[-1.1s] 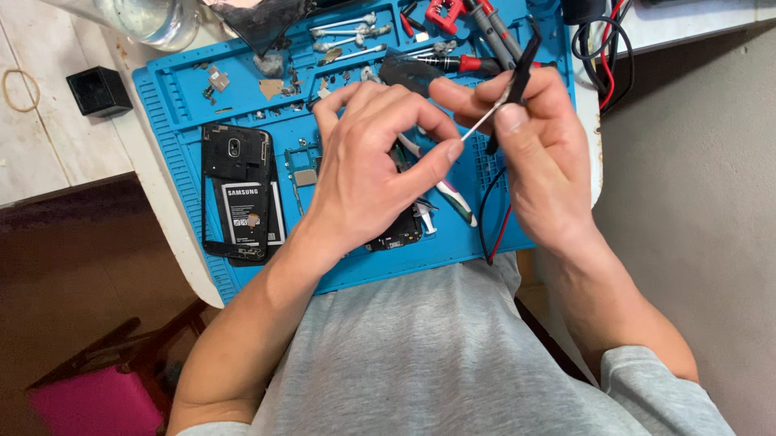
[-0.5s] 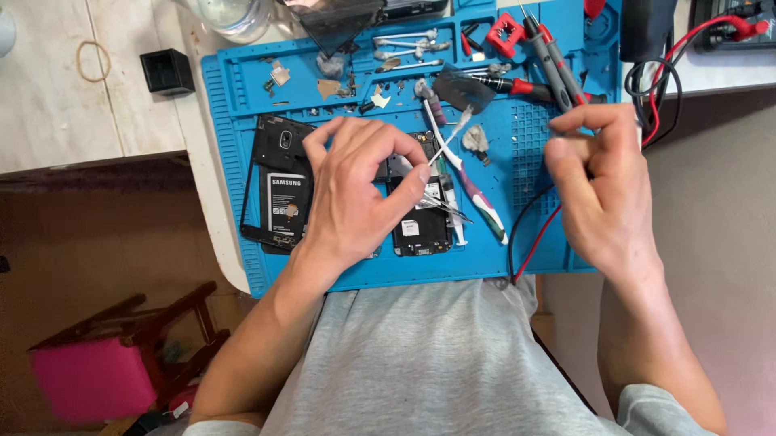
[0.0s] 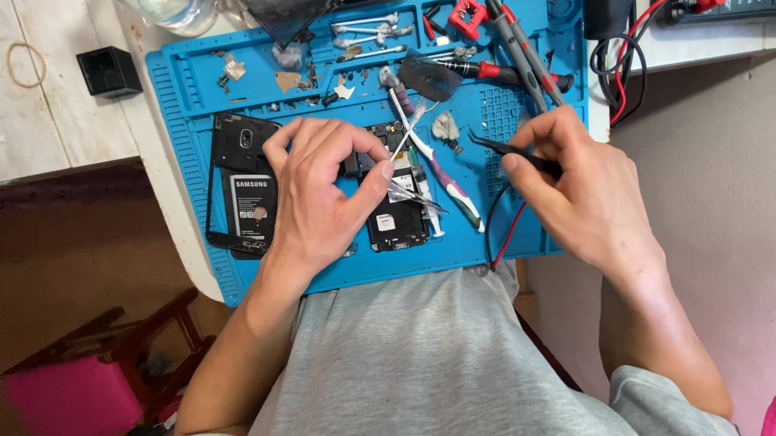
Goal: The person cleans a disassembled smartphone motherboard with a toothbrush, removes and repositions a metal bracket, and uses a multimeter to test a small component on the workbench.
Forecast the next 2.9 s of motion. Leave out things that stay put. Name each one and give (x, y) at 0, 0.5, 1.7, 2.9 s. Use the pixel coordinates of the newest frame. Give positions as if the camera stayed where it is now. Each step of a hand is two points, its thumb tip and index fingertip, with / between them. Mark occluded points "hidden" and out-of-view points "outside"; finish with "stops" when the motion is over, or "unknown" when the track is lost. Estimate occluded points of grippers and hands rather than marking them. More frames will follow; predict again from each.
white cotton swab: (406, 133) (402, 138) (397, 140) (365, 137)
black curved tweezers: (519, 154) (502, 158) (498, 165) (490, 160)
small dark phone component: (456, 147) (456, 147) (456, 147) (434, 151)
left hand: (388, 163)/(383, 171) (385, 164)/(379, 172) (380, 164)/(374, 172) (354, 165)/(350, 167)
right hand: (513, 161)/(525, 148) (501, 157)/(515, 155) (484, 160)/(507, 160) (494, 153)/(505, 156)

